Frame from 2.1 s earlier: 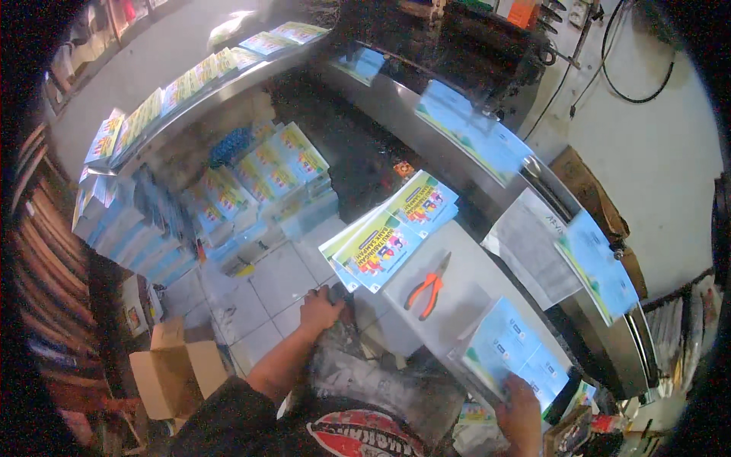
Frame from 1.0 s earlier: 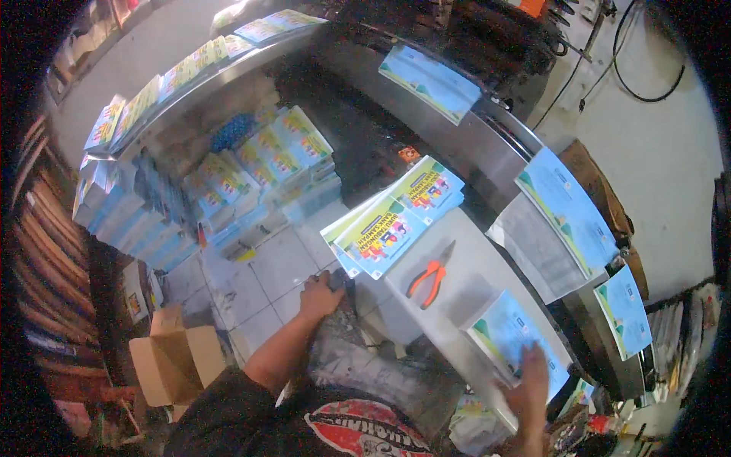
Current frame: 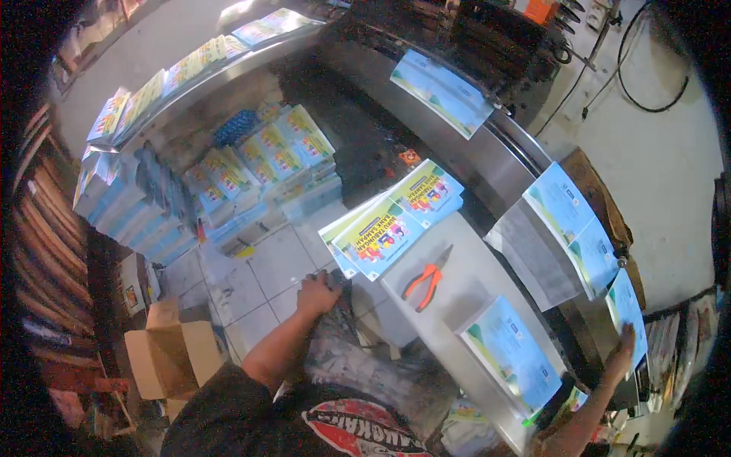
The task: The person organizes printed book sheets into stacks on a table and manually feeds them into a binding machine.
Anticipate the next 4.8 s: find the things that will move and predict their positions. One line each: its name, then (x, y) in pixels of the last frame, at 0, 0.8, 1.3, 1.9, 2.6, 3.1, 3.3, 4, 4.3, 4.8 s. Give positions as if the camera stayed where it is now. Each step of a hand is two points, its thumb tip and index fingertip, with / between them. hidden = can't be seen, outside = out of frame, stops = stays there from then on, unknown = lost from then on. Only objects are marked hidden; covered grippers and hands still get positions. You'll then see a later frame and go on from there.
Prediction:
light blue booklet: (627, 318) (437, 91) (437, 91) (437, 91) (437, 91) (437, 91) (437, 91) hidden hidden hidden
light blue booklet: (512, 354) (492, 364) (638, 307) (569, 223) stops
light blue booklet: hidden hidden (515, 357) (489, 362) (663, 290) (621, 330) stops
light blue booklet: hidden hidden hidden hidden (512, 356) (512, 356) (505, 357) (674, 287) (623, 318) (571, 226)
light blue booklet: hidden hidden hidden hidden hidden hidden hidden (513, 356) (513, 356) (496, 359)
right hand: (624, 342)/(634, 325) (507, 408)/(510, 387) (636, 348)/(647, 326) (476, 405)/(498, 372) (652, 347)/(662, 329) (559, 365)/(577, 346) (475, 398)/(504, 364) (656, 346)/(668, 332) (608, 355)/(615, 339) (473, 408)/(496, 378)

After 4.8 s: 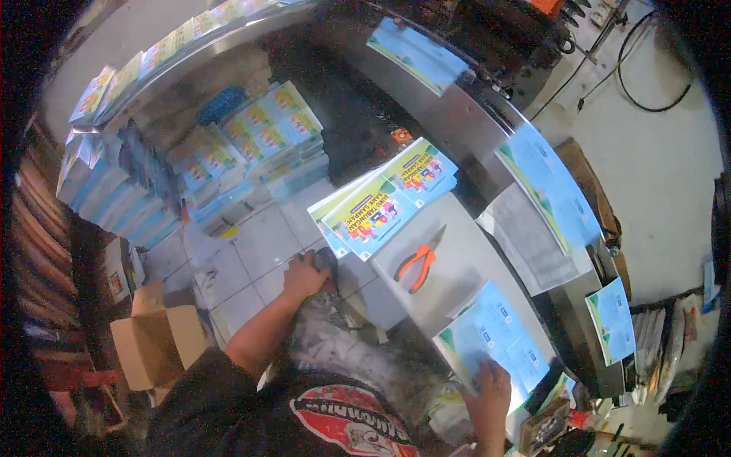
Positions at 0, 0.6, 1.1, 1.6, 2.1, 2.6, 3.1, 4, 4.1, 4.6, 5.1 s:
light blue booklet: (485, 343) (666, 280) (614, 299) (614, 299) (614, 299) (614, 299) (614, 299) (614, 299) (614, 299) (614, 299) hidden
light blue booklet: hidden (498, 335) (498, 335) (491, 344) (635, 295) (564, 213) stops
light blue booklet: hidden hidden hidden hidden (501, 336) (501, 336) (504, 354) (552, 169) stops
light blue booklet: hidden hidden hidden hidden hidden hidden hidden (497, 333) (493, 339) (558, 328) (608, 311)
right hand: (463, 392)/(486, 362) (648, 324)/(660, 310) (534, 352)/(551, 332) (493, 386)/(497, 368) (632, 332)/(641, 317) (488, 367)/(520, 338) (546, 374)/(550, 360) (490, 373)/(518, 340) (466, 388)/(491, 357) (596, 351)/(600, 338) (602, 344)/(608, 327)

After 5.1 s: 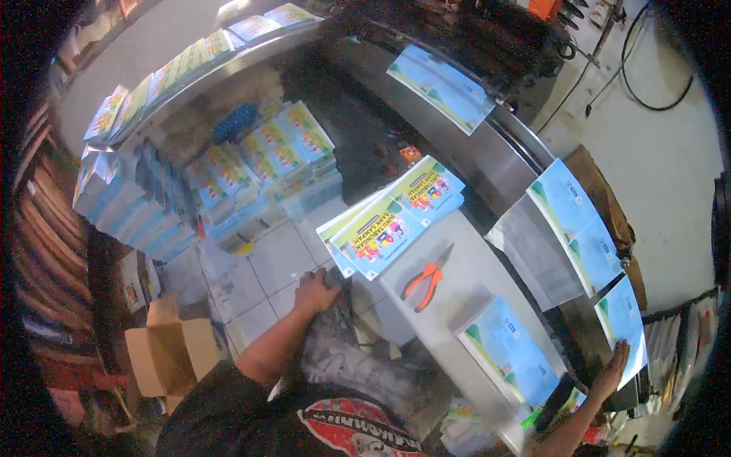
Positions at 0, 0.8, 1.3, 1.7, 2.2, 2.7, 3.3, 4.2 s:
light blue booklet: (441, 88) (419, 67) (426, 72) (427, 75) (475, 342) (680, 355) (621, 325) (623, 316)
light blue booklet: (576, 226) (576, 226) (576, 226) (576, 226) (576, 226) (576, 226) (576, 226) (412, 65)
left hand: (338, 287)/(321, 269) (410, 84)/(409, 95) (406, 74)/(405, 83) (371, 115)/(368, 110) (468, 423)/(485, 383) (360, 344)/(361, 325) (343, 337)/(345, 317) (400, 75)/(401, 87)
right hand: (615, 359)/(622, 342) (432, 381)/(440, 374) (431, 375)/(437, 367) (436, 372)/(449, 363) (456, 416)/(460, 396) (664, 383)/(674, 375) (605, 362)/(616, 346) (467, 409)/(495, 377)

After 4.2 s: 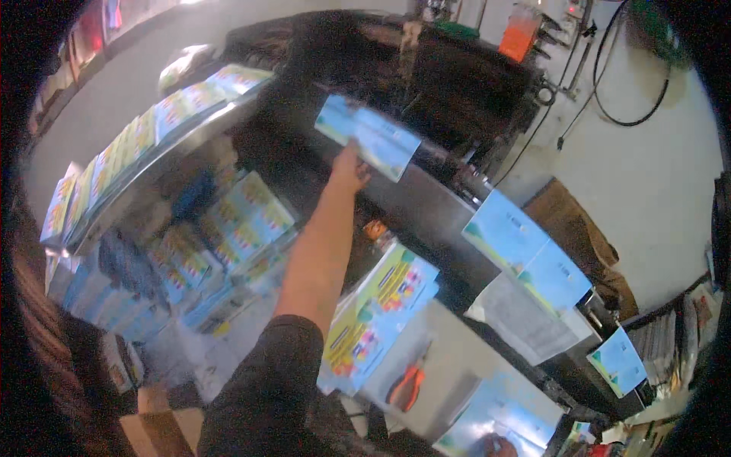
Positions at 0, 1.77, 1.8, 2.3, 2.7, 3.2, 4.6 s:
light blue booklet: (368, 137) outside outside outside outside outside (623, 360)
left hand: (356, 139)/(358, 150) outside/(383, 437) outside/(384, 438) outside/(399, 456) outside outside (353, 430)/(351, 417)
right hand: outside/(493, 438) outside outside outside outside outside (615, 379)/(622, 365)

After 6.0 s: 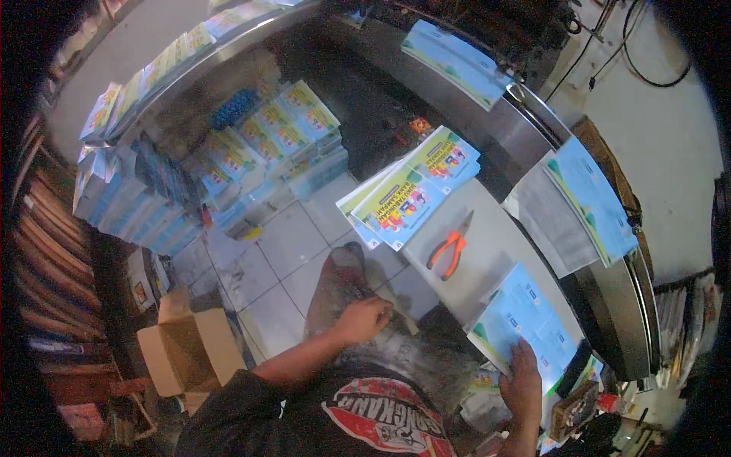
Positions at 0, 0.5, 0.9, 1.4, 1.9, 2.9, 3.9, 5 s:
light blue booklet: (523, 326) (679, 288) (593, 202) (593, 202) (593, 202) (593, 202) (593, 202) hidden
light blue booklet: hidden (524, 321) (524, 321) (514, 328) (648, 289) (586, 195) stops
light blue booklet: hidden hidden hidden hidden (528, 322) (528, 338) (448, 60) (448, 60)
light blue booklet: hidden hidden hidden hidden hidden hidden (541, 323) (636, 269)
right hand: (507, 378)/(516, 348) (674, 319)/(684, 307) (586, 326)/(597, 311) (516, 368)/(520, 351) (649, 310)/(657, 296) (570, 341)/(572, 331) (499, 357)/(526, 322) (599, 318)/(610, 304)

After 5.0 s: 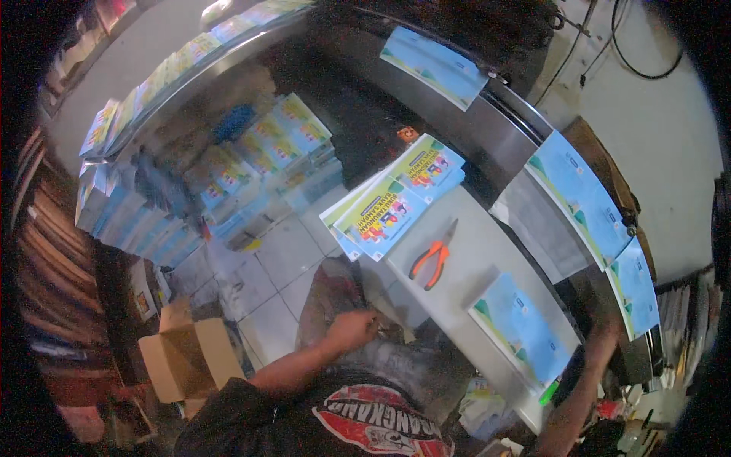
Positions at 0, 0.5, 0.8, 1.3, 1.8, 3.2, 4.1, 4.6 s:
light blue booklet: (520, 331) (507, 330) (549, 331) (632, 288) (419, 64) stops
light blue booklet: hidden hidden hidden (522, 332) (501, 338) (560, 187) stops
light blue booklet: hidden hidden hidden hidden hidden (499, 337) (674, 268) (627, 291)
right hand: (596, 324)/(608, 308) (495, 377)/(508, 351) (597, 341)/(599, 329) (624, 314)/(631, 297) (482, 380)/(502, 351) (484, 383)/(503, 352) (663, 304)/(672, 288) (485, 373)/(513, 338)

